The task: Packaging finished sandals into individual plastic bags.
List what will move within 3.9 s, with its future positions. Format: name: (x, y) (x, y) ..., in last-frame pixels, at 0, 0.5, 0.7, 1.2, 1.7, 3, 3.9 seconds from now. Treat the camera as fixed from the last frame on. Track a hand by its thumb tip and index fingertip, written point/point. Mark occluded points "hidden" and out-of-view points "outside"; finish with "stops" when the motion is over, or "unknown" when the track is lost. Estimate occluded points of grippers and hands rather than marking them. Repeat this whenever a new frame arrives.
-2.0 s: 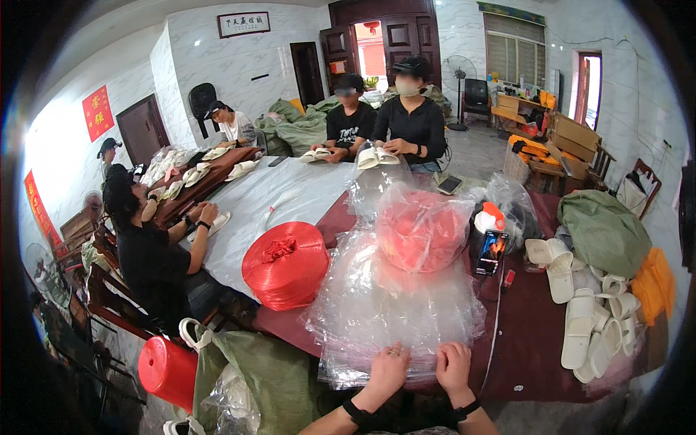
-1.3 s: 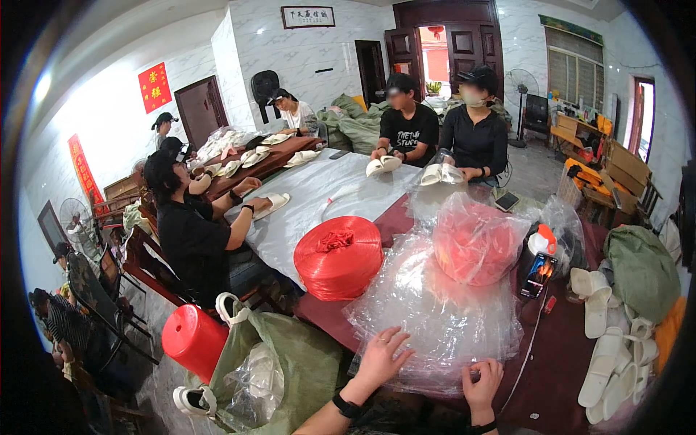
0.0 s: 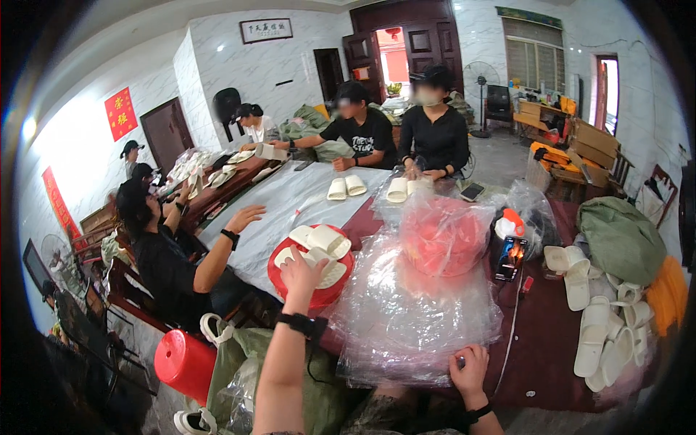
pair of cream slide sandals: (316, 252) (316, 253) (317, 256) (312, 260) (378, 256) (425, 321) (425, 321)
left hand: (326, 264)/(289, 246) (321, 254)/(308, 243) (326, 255)/(309, 245) (320, 256)/(308, 251) (364, 254)/(371, 247) (398, 348)/(390, 327) (396, 344)/(390, 324)
right hand: (453, 359)/(459, 357) (454, 356)/(471, 334) (450, 362)/(455, 341) (448, 357)/(450, 352) (450, 357)/(452, 353) (469, 354)/(472, 341) outside

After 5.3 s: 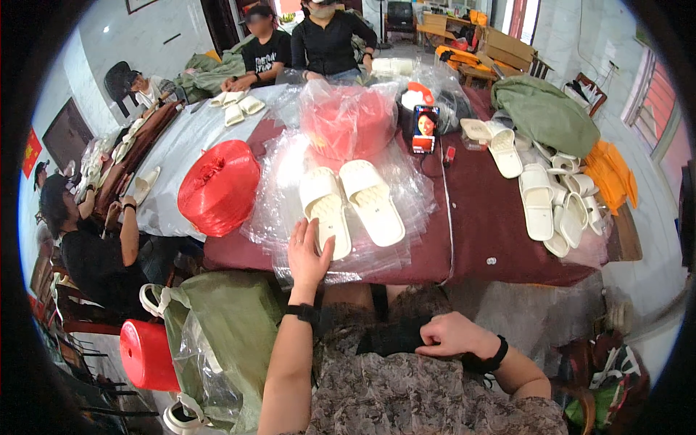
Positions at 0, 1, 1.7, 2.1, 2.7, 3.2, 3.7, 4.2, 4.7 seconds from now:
pair of cream slide sandals: (350, 207) (372, 218) (449, 248) (451, 249) (463, 265) (407, 269) (375, 251) (360, 238) (359, 220)
clear plastic bag: hidden hidden (333, 222) (334, 220) (342, 227) (345, 224) (370, 243) stops
left hand: (330, 238)/(313, 220) (330, 243)/(313, 225) (347, 244)/(341, 211) (372, 253)/(364, 251) (362, 258)/(360, 253) (355, 249)/(358, 237) (409, 284)/(421, 267) (421, 304)/(437, 291) (360, 291)/(335, 267)
right hand: (420, 346)/(433, 338) (370, 210)/(381, 215) (450, 241)/(458, 248) (451, 241)/(459, 248) (474, 262)/(468, 257) (409, 267)/(420, 265) (378, 260)/(383, 256) (353, 243)/(364, 238) (371, 268)/(377, 238)

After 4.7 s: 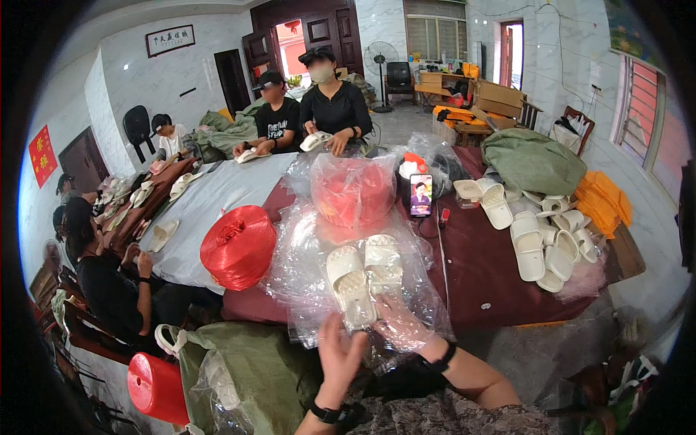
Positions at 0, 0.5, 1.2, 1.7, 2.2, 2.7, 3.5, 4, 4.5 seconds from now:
pair of cream slide sandals: (365, 278) (366, 279) (369, 289) (370, 289) (369, 287) (371, 267) (376, 269) (376, 269) (379, 284)
clear plastic bag: (375, 296) (382, 296) (380, 308) (383, 310) (379, 295) (380, 271) (384, 271) (382, 271) (386, 285)
left hand: (366, 337)/(345, 317) (357, 336)/(350, 328) (349, 345)/(346, 337) (347, 352)/(347, 355) (344, 342)/(349, 340) (355, 320)/(352, 319) (370, 317)/(363, 296) (371, 318)/(364, 297) (370, 338)/(355, 319)
right hand: (377, 319)/(381, 293) (461, 292)/(459, 293) (446, 317)/(444, 316) (448, 323)/(445, 323) (449, 304)/(444, 305) (435, 293)/(445, 292) (408, 334)/(402, 315) (430, 303)/(433, 292) (430, 315)/(441, 291)

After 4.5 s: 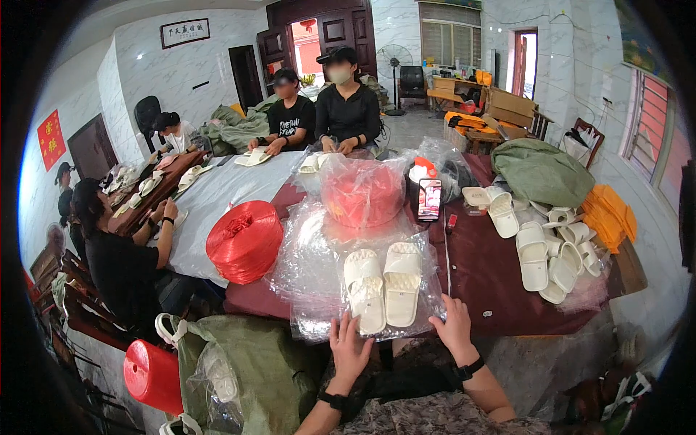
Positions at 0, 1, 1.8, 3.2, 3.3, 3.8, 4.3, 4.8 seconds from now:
pair of cream slide sandals: (383, 286) (377, 315) (211, 387) (209, 387) (207, 383) (213, 383) (235, 375) (243, 382)
clear plastic bag: (389, 287) (382, 318) (214, 390) (216, 390) (214, 387) (218, 385) (239, 376) (247, 384)
green woven sack: (245, 375) (245, 375) (245, 375) (247, 392) stops
left hand: (370, 339)/(357, 319) (373, 351)/(380, 341) (213, 405)/(209, 401) (205, 419)/(205, 410) (201, 421)/(198, 410) (208, 414)/(206, 406) (230, 415)/(232, 411) (250, 402)/(249, 403)
right hand: (432, 319)/(444, 296) (401, 362)/(399, 340) (448, 302)/(449, 301) (263, 371)/(253, 357) (261, 372)/(252, 357) (261, 370)/(249, 354) (267, 354)/(256, 340) (271, 373)/(258, 363)

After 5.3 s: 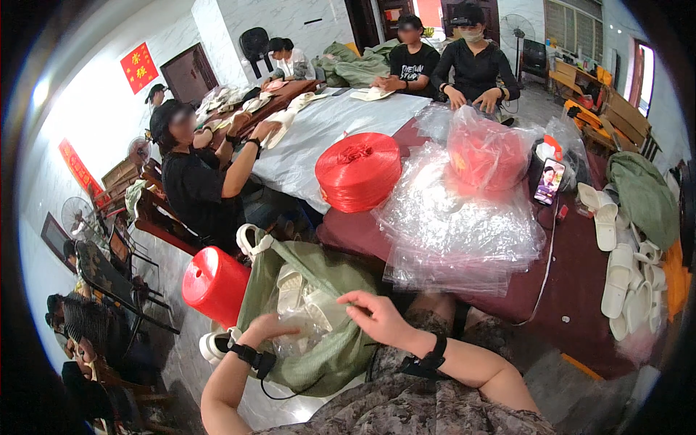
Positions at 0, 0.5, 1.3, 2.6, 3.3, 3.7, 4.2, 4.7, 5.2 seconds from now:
pair of cream slide sandals: (277, 127) (277, 127) (277, 127) (360, 156) (368, 152) (358, 160) (399, 162) (536, 239) (535, 258)
green woven sack: (308, 318) (320, 313) (395, 213) stops
left hand: (300, 332)/(288, 322) (326, 349)/(343, 327) (306, 303)/(308, 290) (369, 153)/(360, 153) (373, 144)/(358, 144) (368, 147)/(363, 150) (395, 159)/(389, 154) (526, 237)/(532, 235) (490, 199)/(477, 177)
right hand: (353, 307)/(344, 298) (346, 318)/(338, 312) (420, 310)/(415, 290) (536, 286)/(536, 285) (535, 286)/(535, 284) (534, 285)/(535, 283) (533, 283)/(533, 282) (554, 285)/(556, 281) (517, 277)/(543, 274)

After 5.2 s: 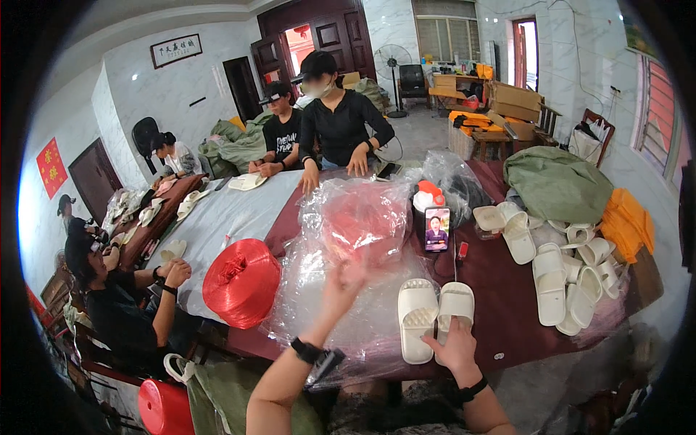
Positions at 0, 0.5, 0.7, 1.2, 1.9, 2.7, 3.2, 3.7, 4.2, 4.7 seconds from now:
pair of cream slide sandals: (435, 319) (437, 318) (436, 318) (437, 318) (434, 318) (434, 318) (434, 318) (437, 318) (447, 308) (455, 350)
left hand: (366, 281)/(347, 261) (317, 226)/(299, 218) (295, 232)/(313, 232) (347, 344)/(338, 333) (369, 366)/(370, 346) (370, 368)/(371, 349) (371, 366)/(372, 347) (369, 366)/(370, 347) (369, 365)/(369, 345) (359, 355)/(362, 339)
right hand: (425, 339)/(454, 322) (437, 327)/(453, 323) (434, 327)/(450, 321) (432, 330)/(451, 322) (448, 271)/(458, 253) (443, 230)/(448, 207) (450, 251)/(454, 241) (430, 325)/(447, 317) (448, 301)/(457, 307) (465, 345)/(457, 341)

